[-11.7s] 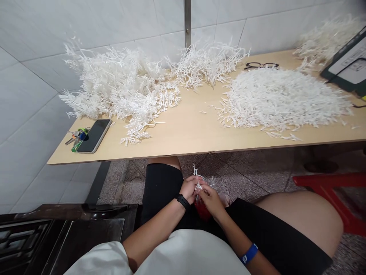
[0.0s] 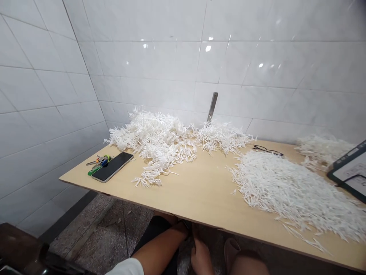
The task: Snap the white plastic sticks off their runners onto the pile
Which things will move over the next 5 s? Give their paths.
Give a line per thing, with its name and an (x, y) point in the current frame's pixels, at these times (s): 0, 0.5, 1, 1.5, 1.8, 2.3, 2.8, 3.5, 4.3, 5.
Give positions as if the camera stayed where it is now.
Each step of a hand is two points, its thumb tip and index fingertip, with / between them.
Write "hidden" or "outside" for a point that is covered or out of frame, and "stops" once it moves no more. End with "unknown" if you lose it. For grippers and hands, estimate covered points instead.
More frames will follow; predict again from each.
white plastic runner with sticks: hidden hidden hidden (192, 149) (198, 152) (199, 150) (195, 152) (193, 164) (197, 158) (195, 164)
right hand: (194, 249)/(188, 228) (184, 232)/(184, 223) (188, 200)/(179, 193) (195, 157)/(191, 156) (203, 152)/(201, 153) (204, 149)/(204, 149) (205, 148)/(204, 147) (197, 150)/(200, 157) (224, 145)/(220, 145) (200, 151)/(201, 158)

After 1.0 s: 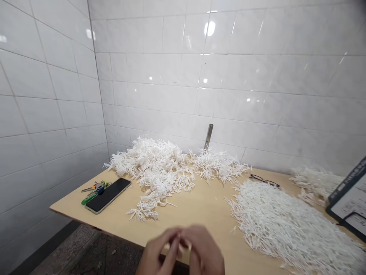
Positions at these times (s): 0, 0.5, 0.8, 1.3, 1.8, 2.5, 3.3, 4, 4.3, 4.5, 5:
white plastic runner with sticks: hidden (191, 177) (197, 181) (197, 178) (193, 181) (191, 194) (195, 188) (193, 194) stops
right hand: (186, 239)/(177, 230) (193, 186)/(189, 184) (202, 181)/(199, 181) (203, 178)/(202, 178) (203, 177)/(202, 175) (196, 179)/(199, 187) (221, 175)/(217, 175) (198, 180)/(199, 187) (204, 179)/(204, 186) (207, 181)/(206, 184) (200, 180)/(202, 187)

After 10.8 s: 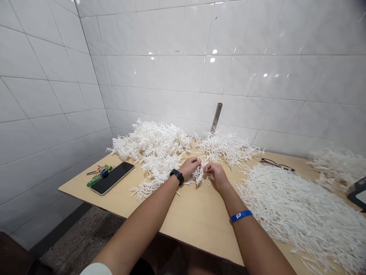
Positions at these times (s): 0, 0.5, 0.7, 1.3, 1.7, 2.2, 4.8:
white plastic runner with sticks: (198, 174) (197, 175) (193, 178) (192, 179) (192, 175) (194, 177) (186, 169)
left hand: (203, 161)/(199, 166) (204, 162)/(199, 167) (205, 162)/(200, 168) (207, 164)/(203, 173) (201, 157)/(199, 166) (203, 159)/(199, 169) (182, 148)/(183, 158)
right hand: (208, 168)/(208, 172) (201, 164)/(205, 174) (201, 164)/(205, 173) (202, 165)/(204, 173) (209, 167)/(209, 171) (205, 162)/(205, 171) (207, 171)/(203, 166)

